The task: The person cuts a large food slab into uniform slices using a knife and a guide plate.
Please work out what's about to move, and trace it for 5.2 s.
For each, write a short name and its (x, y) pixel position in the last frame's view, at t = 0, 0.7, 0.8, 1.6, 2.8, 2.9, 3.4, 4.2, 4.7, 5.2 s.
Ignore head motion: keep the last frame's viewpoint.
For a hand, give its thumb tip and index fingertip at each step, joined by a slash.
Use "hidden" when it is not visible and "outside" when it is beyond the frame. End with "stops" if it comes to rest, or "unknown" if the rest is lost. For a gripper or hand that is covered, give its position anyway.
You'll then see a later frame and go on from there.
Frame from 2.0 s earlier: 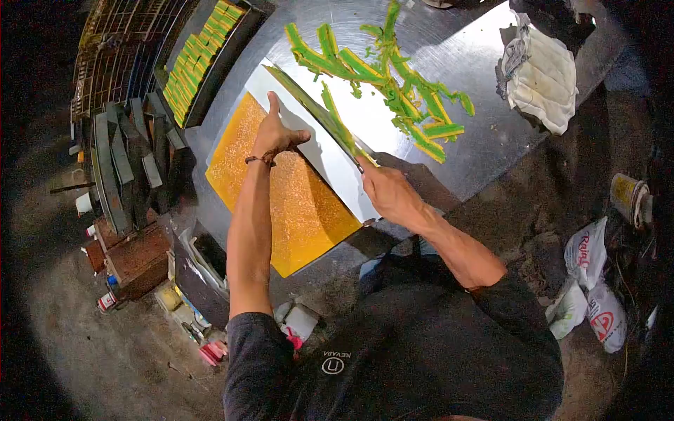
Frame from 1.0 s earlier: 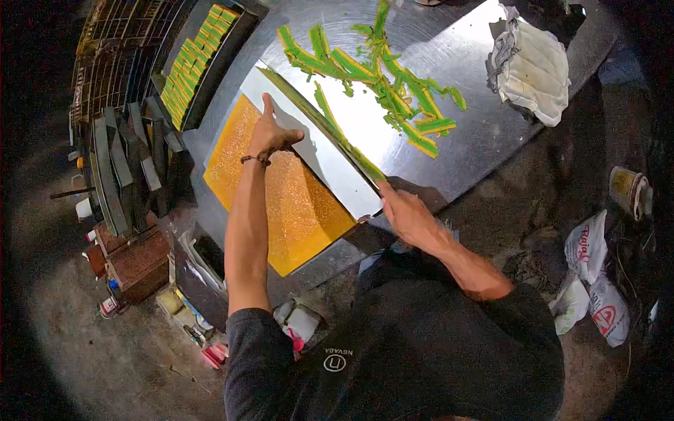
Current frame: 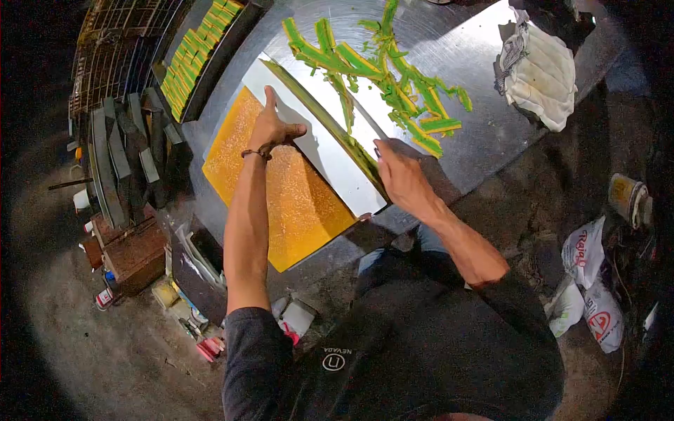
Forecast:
long black-handled knife: (371, 124) (378, 185) (386, 191) (380, 130) (544, 87) (545, 112) (544, 128) (283, 222) (259, 244) (257, 243)
long white guide plate: (316, 137) (319, 141) (319, 140) (319, 139) (262, 209) (264, 209) (265, 208) (235, 228) stops
thin green and yellow trimmed strip: (344, 102) (345, 105) (345, 105) (355, 90) hidden hidden hidden hidden hidden hidden
thin green and yellow trimmed strip: (364, 158) (364, 158) (364, 158) (398, 142) hidden hidden hidden hidden hidden hidden
left hand: (307, 131)/(267, 93) (306, 130)/(267, 91) (305, 130)/(266, 92) (304, 131)/(264, 94) (277, 204)/(242, 190) (278, 204)/(245, 190) (276, 202)/(244, 190) (240, 222)/(217, 210) stops
right hand: (379, 167)/(375, 147) (404, 223)/(401, 199) (408, 225)/(405, 201) (401, 180)/(396, 159) (545, 143)/(558, 125) (537, 169)/(551, 150) (548, 164)/(534, 155) (306, 268)/(313, 263) (275, 273)/(282, 269) (276, 272)/(282, 270)

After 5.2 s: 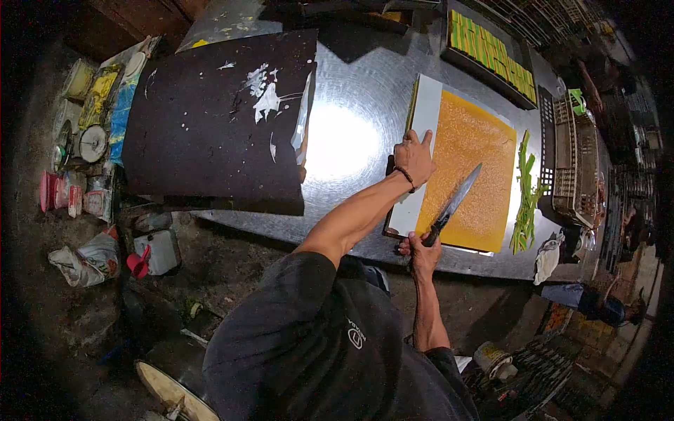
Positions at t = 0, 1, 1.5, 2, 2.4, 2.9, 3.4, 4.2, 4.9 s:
long black-handled knife: (454, 202) (450, 204) (453, 207) (451, 208) (450, 206) (465, 160) (449, 122) (447, 123) (448, 129)
left hand: (433, 166)/(426, 131) (378, 225)/(383, 213) (388, 235)/(392, 223) (387, 235)/(394, 222) (398, 221)/(394, 189) (417, 187)/(430, 141) (419, 185)/(434, 142) stops
right hand: (413, 232)/(425, 237) (414, 232)/(424, 237) (417, 232)/(425, 238) (416, 232)/(425, 238) (416, 233)/(426, 239) (451, 193)/(462, 179) (443, 143)/(448, 132) (444, 143)/(447, 132) (446, 147)/(445, 140)

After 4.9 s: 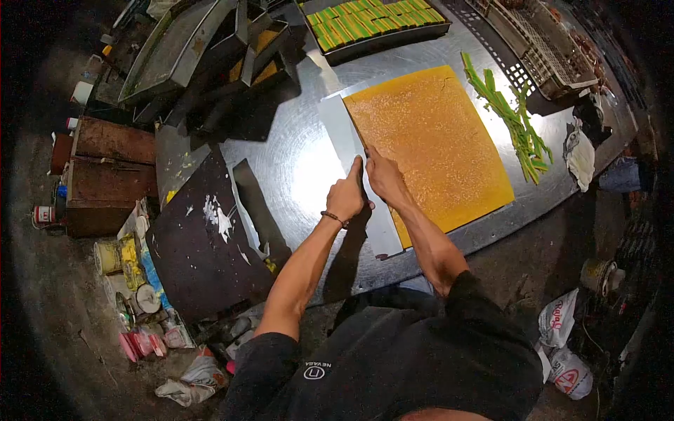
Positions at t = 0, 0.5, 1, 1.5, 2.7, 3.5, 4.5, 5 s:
long black-handled knife: (360, 137) (362, 139) (365, 152) (381, 188) (403, 239) (422, 285) (414, 205) (447, 191)
long white guide plate: (358, 175) (359, 177) (359, 178) (359, 179) (362, 184) (365, 183) (362, 184) (388, 169)
left hand: (369, 202)/(355, 156) (369, 205)/(356, 158) (371, 206)/(357, 158) (370, 209)/(358, 158) (370, 205)/(358, 157) (370, 205)/(357, 157) (382, 184)/(350, 152) (408, 169)/(373, 138)
right hand: (368, 155)/(367, 147) (371, 160)/(370, 152) (377, 173)/(376, 163) (389, 205)/(389, 194) (413, 268)/(412, 250) (428, 310)/(429, 293) (402, 255)/(411, 252) (425, 239)/(434, 237)

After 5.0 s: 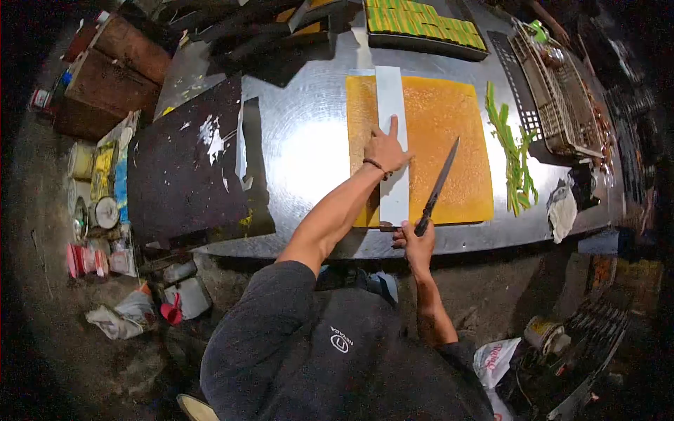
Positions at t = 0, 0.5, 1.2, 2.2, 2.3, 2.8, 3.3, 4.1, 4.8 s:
long black-handled knife: (439, 185) (436, 183) (436, 186) (435, 186) (436, 179) (406, 107) (403, 93) (406, 109) (409, 122)
left hand: (410, 154)/(388, 116) (406, 155)/(385, 118) (406, 156)/(386, 118) (398, 161)/(387, 120) (392, 155)/(388, 121) (391, 160)/(389, 118) (389, 159)/(390, 117) (386, 149)/(392, 118) (383, 149)/(391, 117)
right hand: (405, 222)/(414, 224) (407, 220)/(415, 223) (404, 221)/(413, 222) (408, 220)/(416, 223) (416, 217)/(422, 215) (408, 134)/(413, 120) (406, 116)/(409, 105) (409, 126)/(411, 116) (410, 141)/(411, 131)

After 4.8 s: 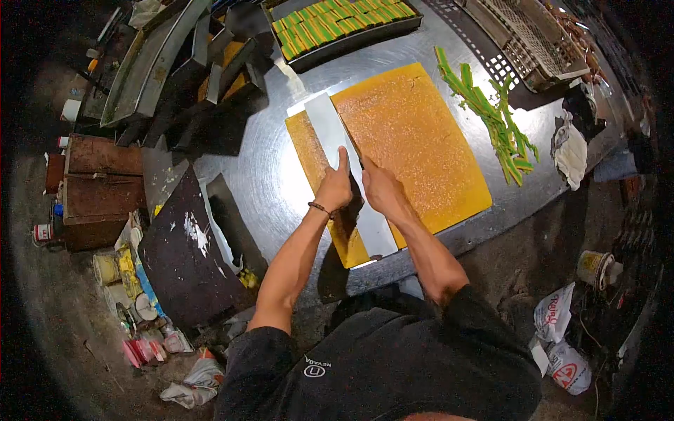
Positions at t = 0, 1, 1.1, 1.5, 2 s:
long black-handled knife: (355, 147) (367, 172) (370, 177) (386, 212) (397, 238)
left hand: (344, 183)/(340, 147) (359, 202)/(338, 146) stops
right hand: (363, 168)/(363, 155) (378, 195)/(377, 181) (379, 200)/(379, 186) (391, 228)/(391, 210) (406, 266)/(406, 247)

